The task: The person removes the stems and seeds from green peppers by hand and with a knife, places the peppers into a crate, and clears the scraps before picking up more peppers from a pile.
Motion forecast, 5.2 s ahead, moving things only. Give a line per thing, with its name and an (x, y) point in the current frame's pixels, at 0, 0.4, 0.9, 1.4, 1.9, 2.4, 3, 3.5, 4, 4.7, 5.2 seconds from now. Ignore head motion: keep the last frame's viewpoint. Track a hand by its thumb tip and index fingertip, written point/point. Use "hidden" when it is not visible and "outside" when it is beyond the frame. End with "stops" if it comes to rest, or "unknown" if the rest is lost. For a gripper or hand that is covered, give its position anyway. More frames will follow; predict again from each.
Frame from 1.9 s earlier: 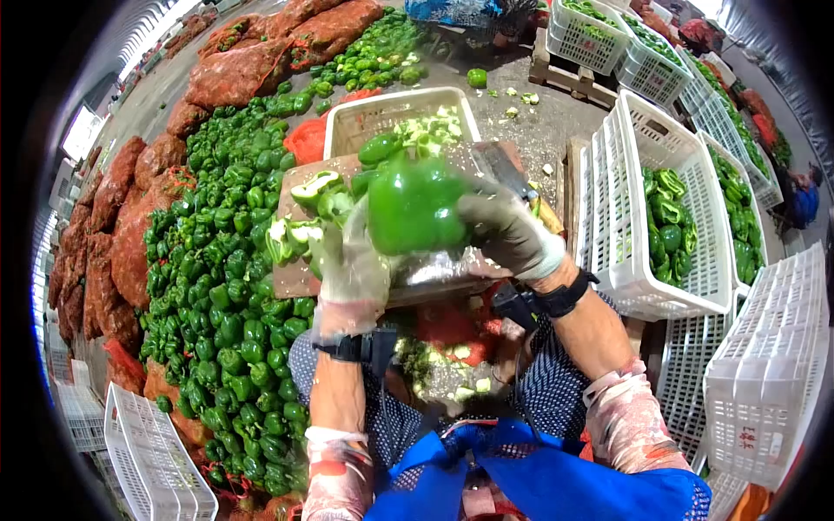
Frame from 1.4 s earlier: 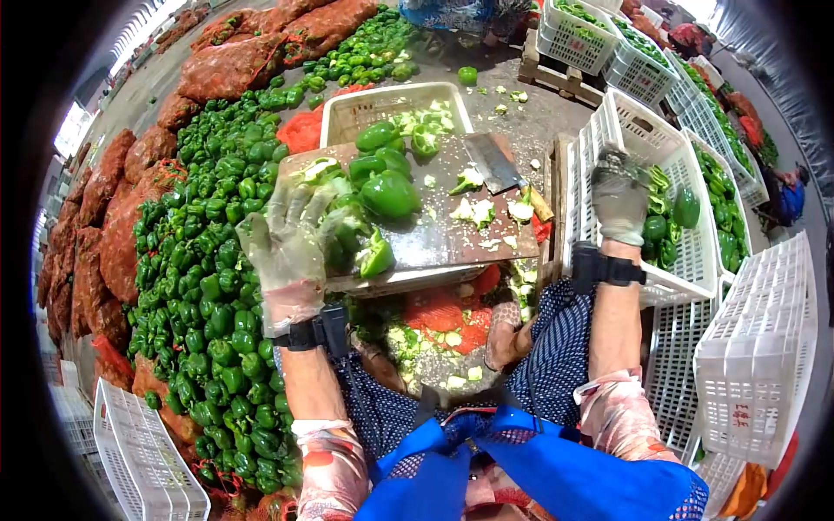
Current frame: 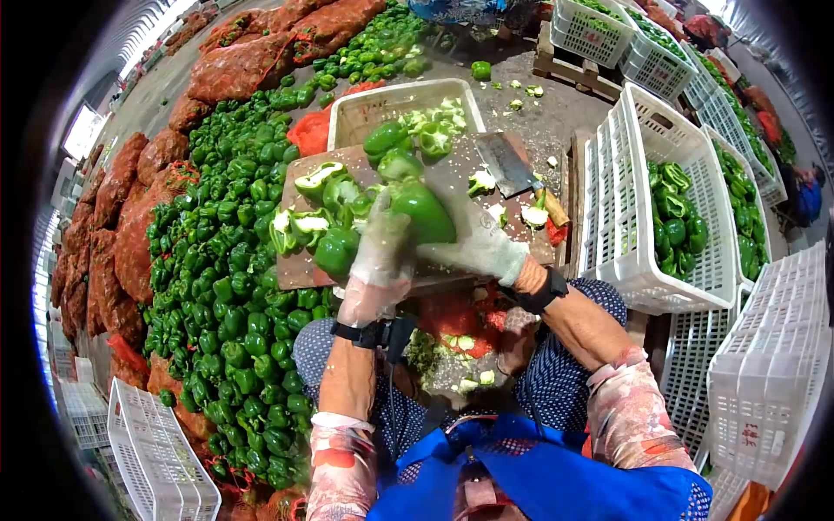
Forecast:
green pepper half: (412, 216) (401, 227) (368, 213) (393, 231) (410, 242) (364, 234) (372, 219) (477, 192) hidden hidden hidden
green pepper half: (434, 212) (446, 167) (436, 194) (452, 207) (452, 207) (452, 207) (452, 207) (452, 207) (452, 207) (399, 210) (397, 235)
left hand: (405, 212)/(393, 187) (370, 235)/(386, 192) (362, 226)/(347, 183) (368, 217)/(396, 196) (393, 221)/(421, 202) (313, 219)/(360, 201) (326, 206)/(364, 187) (334, 216)/(392, 179) (314, 212)/(356, 184) (381, 205)/(395, 192) (365, 230)/(398, 215)
right hand: (424, 250)/(432, 175) (455, 185)/(455, 157) (435, 191)/(436, 168) (399, 253)/(396, 214) (411, 259)/(399, 253) (448, 211)/(443, 182) (427, 224)/(419, 184) (487, 194)/(475, 171) (482, 187)/(483, 175) (408, 245)/(413, 187) (408, 280)/(399, 209)

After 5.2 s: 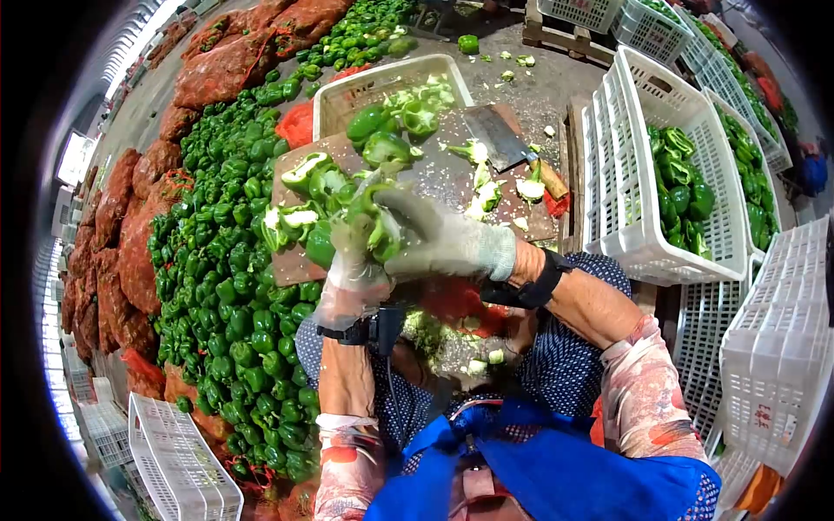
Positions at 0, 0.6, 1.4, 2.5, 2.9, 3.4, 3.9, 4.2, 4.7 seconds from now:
green pepper half: (378, 224) (379, 221) (383, 234) (345, 229) (392, 240) (365, 226) (406, 203) (684, 105) hidden
bunch of pepper core scraps: (483, 195) (483, 195) (483, 195) (483, 195) (483, 195) (483, 195) (483, 195) (483, 195) (463, 205)
left hand: (344, 222)/(382, 201) (362, 225)/(391, 194) (367, 222)/(395, 200) (285, 226)/(332, 194) (356, 217)/(375, 200) (308, 220)/(356, 195) (314, 206)/(370, 171) (268, 226)/(317, 184) (239, 242)/(284, 197)
right hand: (392, 271)/(380, 196) (383, 268)/(373, 218) (387, 271)/(376, 227) (435, 201)/(420, 180) (389, 208)/(399, 190) (404, 221)/(383, 181) (425, 190)/(421, 170) (688, 129)/(668, 116) (468, 223)/(488, 171)

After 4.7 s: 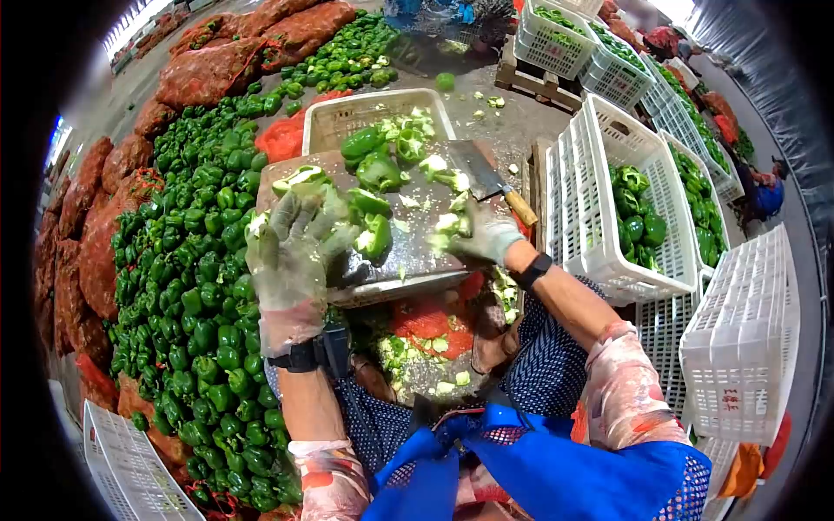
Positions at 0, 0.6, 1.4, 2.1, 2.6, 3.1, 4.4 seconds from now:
green pepper half: (362, 142) (362, 142) (366, 144) (369, 206) (369, 206) (362, 208) (377, 198)
bunch of pepper core scraps: (452, 225) (399, 128) hidden hidden hidden hidden hidden
left hand: (262, 227)/(301, 194) (286, 195)/(316, 171) (281, 195)/(309, 173) (326, 177)/(351, 170) (362, 186)/(365, 171) (323, 181)/(348, 174) (343, 182)/(363, 171)
right hand: (452, 243)/(471, 198) (392, 147)/(394, 134) (360, 150)/(379, 132) (382, 175)/(372, 177) (392, 216)/(380, 186) (396, 178)/(391, 187) (406, 217)/(389, 189)

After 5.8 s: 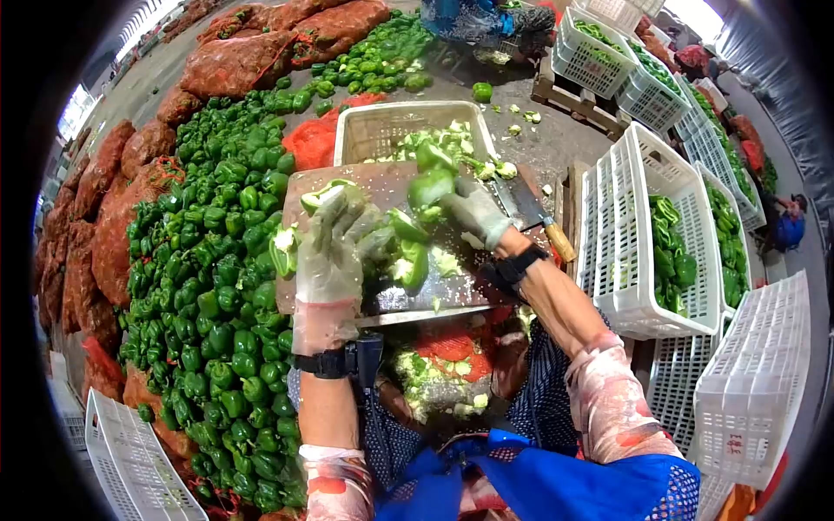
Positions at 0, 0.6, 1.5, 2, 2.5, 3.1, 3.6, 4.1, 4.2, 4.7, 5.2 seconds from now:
green pepper half: (431, 188) (410, 235) (405, 247) (410, 237) (426, 253) (690, 187) hidden hidden hidden hidden hidden
green pepper piece: (410, 264) (410, 264) (410, 264) (410, 264) (410, 264) (410, 264) (407, 268) (409, 251) (416, 254) (428, 242) (426, 256)
left hand: (311, 212)/(343, 194) (387, 215)/(399, 195) (387, 218)/(411, 198) (415, 225)/(427, 219) (419, 231)/(429, 210) (314, 237)/(327, 205) (315, 231)/(334, 216) (371, 229)/(390, 217) (375, 229)/(396, 217) (421, 235)/(435, 216) (423, 252)/(436, 230)
right hand: (441, 196)/(444, 191) (439, 236)/(437, 211) (420, 266)/(403, 239) (430, 256)/(431, 240) (438, 248)/(424, 226) (681, 174)/(668, 160) (406, 260)/(432, 253) (440, 242)/(439, 207) (447, 260)/(434, 227) (436, 280)/(438, 258) (427, 283)/(416, 254)

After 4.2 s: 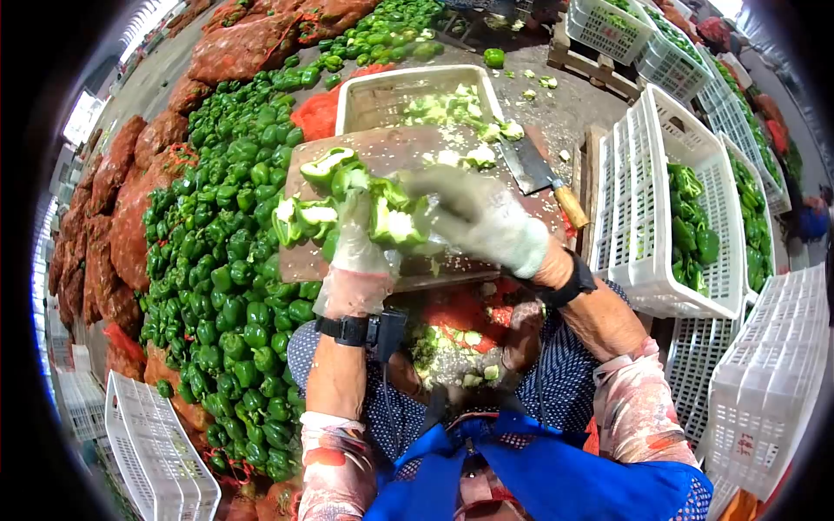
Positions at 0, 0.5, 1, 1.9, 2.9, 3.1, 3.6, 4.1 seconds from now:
green pepper piece: (396, 215) (418, 202) (413, 217) (411, 195) (421, 228) (429, 248) (514, 165) (757, 188)
left hand: (356, 191)/(382, 179) (399, 195)/(420, 176) (397, 211)/(423, 190) (415, 205)/(417, 185) (383, 194)/(409, 182) (394, 205)/(424, 196) (371, 187)/(414, 165) (280, 202)/(327, 166)
right hand: (424, 219)/(411, 185) (423, 242)/(426, 220) (405, 244)/(399, 215) (418, 226)/(425, 199) (423, 201)/(412, 178) (421, 205)/(412, 173) (485, 201)/(451, 159) (689, 134)/(667, 107)

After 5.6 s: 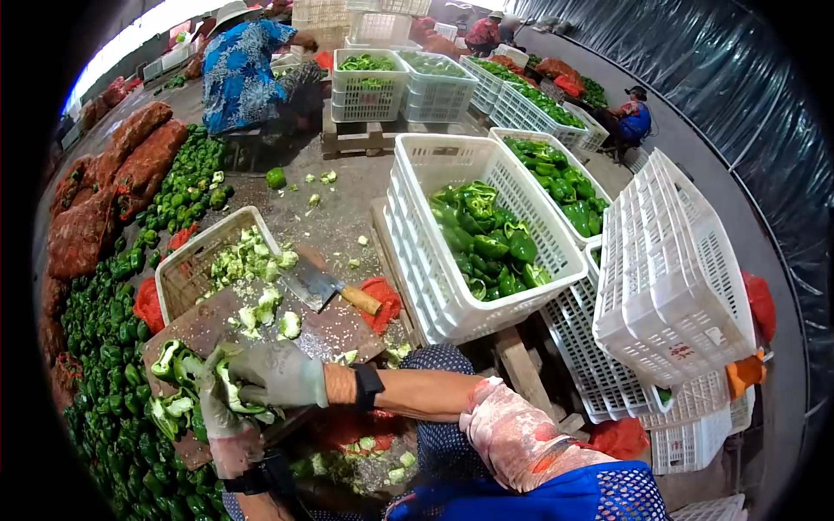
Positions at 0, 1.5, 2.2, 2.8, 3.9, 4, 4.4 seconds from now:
green pepper piece: (240, 388) (214, 386) (230, 412) (216, 424) (226, 359) (256, 288) hidden
left hand: (204, 366)/(222, 345) (214, 387)/(212, 356) (206, 386)/(227, 372) (180, 393)/(191, 368) (192, 392)/(190, 362) (173, 393)/(175, 366) (147, 434)/(145, 406)
right hand: (241, 395)/(232, 368) (226, 412)/(217, 374) (244, 415)/(226, 402) (232, 378)/(213, 355) (235, 379)/(238, 356) (263, 314)/(255, 291) (280, 340)/(284, 285)

